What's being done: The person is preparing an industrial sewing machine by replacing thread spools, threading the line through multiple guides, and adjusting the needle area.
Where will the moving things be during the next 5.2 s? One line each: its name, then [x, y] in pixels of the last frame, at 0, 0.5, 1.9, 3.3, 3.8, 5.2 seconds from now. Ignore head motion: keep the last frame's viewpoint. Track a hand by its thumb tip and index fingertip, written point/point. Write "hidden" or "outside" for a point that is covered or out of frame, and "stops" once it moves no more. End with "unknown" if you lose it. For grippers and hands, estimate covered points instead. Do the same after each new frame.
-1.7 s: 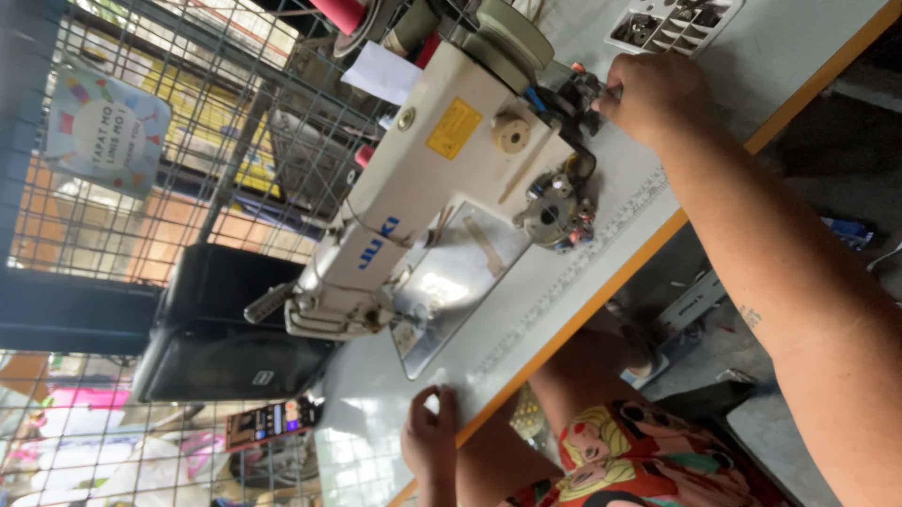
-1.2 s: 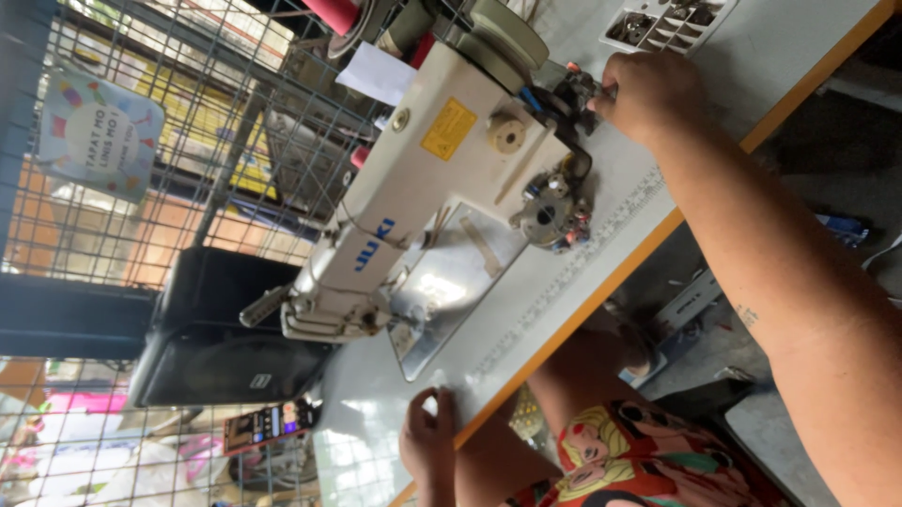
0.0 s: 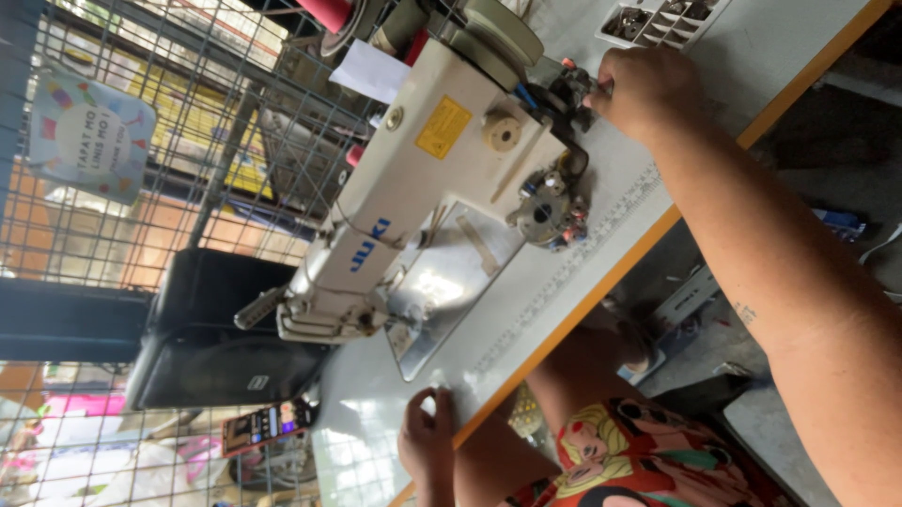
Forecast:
right hand: [585, 97]/[606, 85] [585, 97]/[607, 83] [586, 99]/[607, 84] [585, 101]/[606, 84] [586, 100]/[605, 86] [676, 22]/outside

